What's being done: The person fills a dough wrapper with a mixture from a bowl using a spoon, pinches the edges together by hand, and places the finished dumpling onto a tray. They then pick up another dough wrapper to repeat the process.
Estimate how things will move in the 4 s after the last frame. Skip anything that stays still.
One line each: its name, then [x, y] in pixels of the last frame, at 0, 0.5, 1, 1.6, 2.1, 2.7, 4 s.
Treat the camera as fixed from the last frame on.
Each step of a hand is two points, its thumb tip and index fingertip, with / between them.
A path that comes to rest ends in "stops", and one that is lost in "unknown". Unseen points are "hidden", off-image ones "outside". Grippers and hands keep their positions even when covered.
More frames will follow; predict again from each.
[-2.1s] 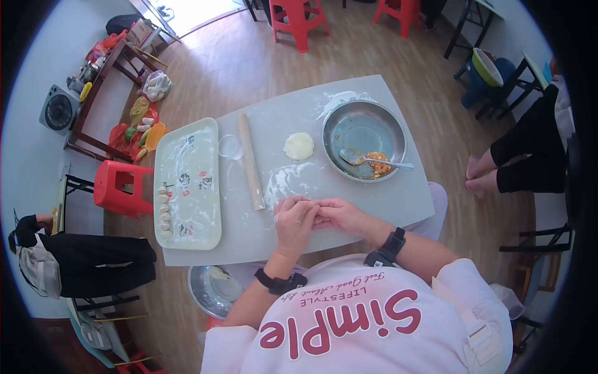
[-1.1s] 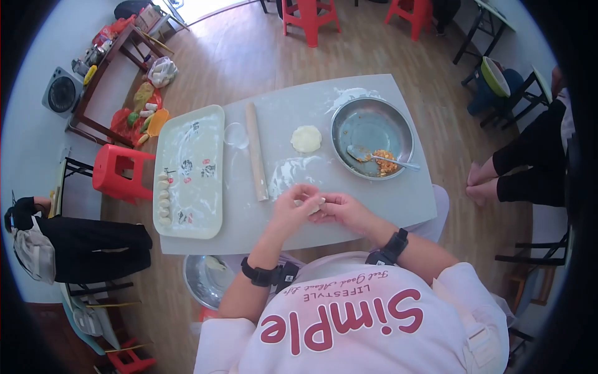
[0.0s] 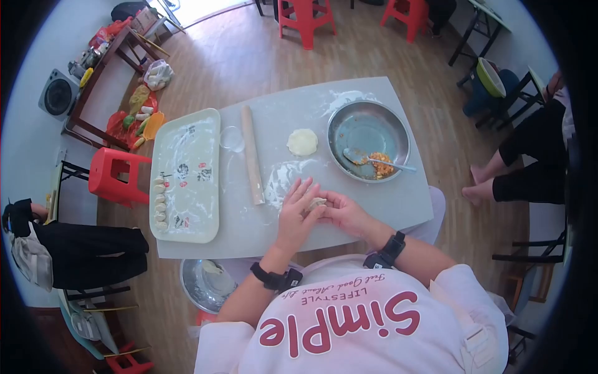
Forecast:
folded dumpling: [317, 203] [314, 207] [311, 210] [153, 179] [159, 168] [158, 170] hidden
left hand: [322, 207]/[317, 186] [320, 211]/[318, 186] [312, 213]/[310, 197] [159, 179]/[157, 170] [158, 171]/[159, 163] [157, 169]/[159, 166] [166, 159]/[168, 156]
right hand: [320, 208]/[309, 195] [320, 216]/[309, 195] [320, 216]/[311, 189] [354, 221]/[344, 200] stops

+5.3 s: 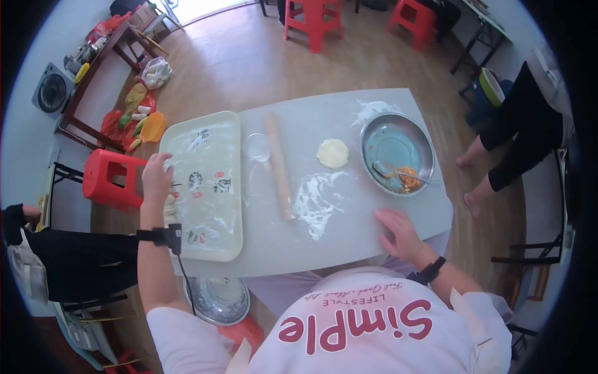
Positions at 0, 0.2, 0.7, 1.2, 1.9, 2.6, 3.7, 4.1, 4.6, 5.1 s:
round dough wrapper: [333, 153] [333, 153] [333, 153] [338, 152] [339, 233] [350, 211] [365, 211] [363, 210] [363, 209] [360, 204]
metal spoon: [401, 174] [401, 174] [401, 174] [401, 174] [401, 174] [404, 170] [418, 187] [417, 191] [417, 193] [409, 184]
left hand: [170, 167]/[169, 157] [280, 165]/[280, 162] [316, 149]/[313, 148] [333, 153]/[328, 151] [313, 206]/[346, 202] [352, 201]/[353, 192] [368, 203]/[370, 191] [363, 202]/[364, 194] [357, 199]/[365, 194] [350, 193]/[364, 189]
right hand: [385, 235]/[378, 215] [385, 235]/[379, 215] [387, 235]/[383, 215] [387, 236]/[383, 216] [348, 231]/[345, 228] [430, 169]/[432, 163] [427, 196]/[425, 193] [424, 199]/[423, 196] [427, 203]/[423, 202] [433, 181]/[423, 183]

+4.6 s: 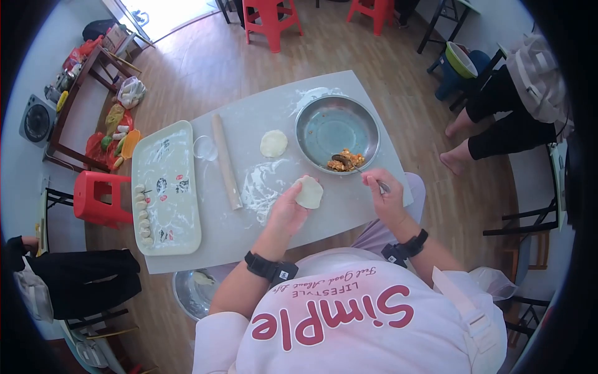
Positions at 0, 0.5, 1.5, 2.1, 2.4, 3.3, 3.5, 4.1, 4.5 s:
round dough wrapper: [309, 193] [307, 188] [304, 183] [309, 189] [309, 190] [310, 188] [310, 189] [304, 179] [305, 175]
metal spoon: [357, 169] [351, 161] [347, 161] [361, 156] [346, 168] [357, 160] [343, 170] [328, 182] [327, 179]
left hand: [298, 183]/[308, 177] [291, 178]/[307, 173] [290, 175]/[303, 167] [298, 182]/[309, 176] [297, 182]/[310, 176] [298, 181]/[310, 175] [298, 181]/[312, 175] [289, 169]/[305, 159] [290, 167]/[306, 154]
right hand: [369, 177]/[365, 177] [377, 155]/[367, 158] [371, 170]/[361, 173] [369, 162]/[368, 158] [357, 175]/[355, 172] [380, 155]/[369, 159] [370, 165]/[359, 170] [350, 199]/[343, 195] [343, 199]/[335, 193]

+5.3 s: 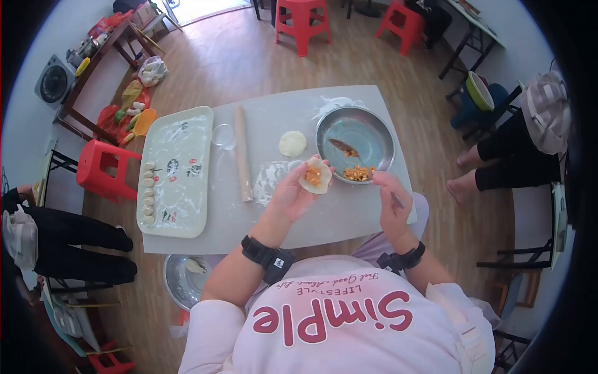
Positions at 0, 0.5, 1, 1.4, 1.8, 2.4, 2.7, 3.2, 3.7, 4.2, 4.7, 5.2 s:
round dough wrapper: [315, 177] [315, 188] [316, 189] [322, 181] [318, 172] [321, 173] [317, 175] [303, 189] [256, 208] [217, 212] [237, 200] [229, 195]
metal spoon: [364, 166] [369, 176] [370, 178] [345, 181] [343, 179] [339, 182] [358, 168] [362, 177] [324, 175] stops
left hand: [305, 164]/[318, 156] [307, 176]/[318, 171] [308, 178]/[319, 174] [313, 171]/[326, 163] [303, 160]/[320, 154] [320, 168]/[322, 152] [317, 178]/[317, 159] [299, 180]/[304, 172] [243, 200]/[255, 188] [196, 209]/[213, 194] [212, 194]/[238, 178] [201, 192]/[224, 175]
right hand: [382, 186]/[375, 179] [383, 186]/[377, 182] [393, 180]/[382, 181] [361, 197]/[355, 190] [361, 201]/[354, 194] [355, 202]/[349, 194] [372, 190]/[366, 183] [385, 197]/[375, 183] [258, 159]/[241, 140] [239, 141]/[228, 132] [254, 210]/[228, 207] [269, 182]/[242, 184]

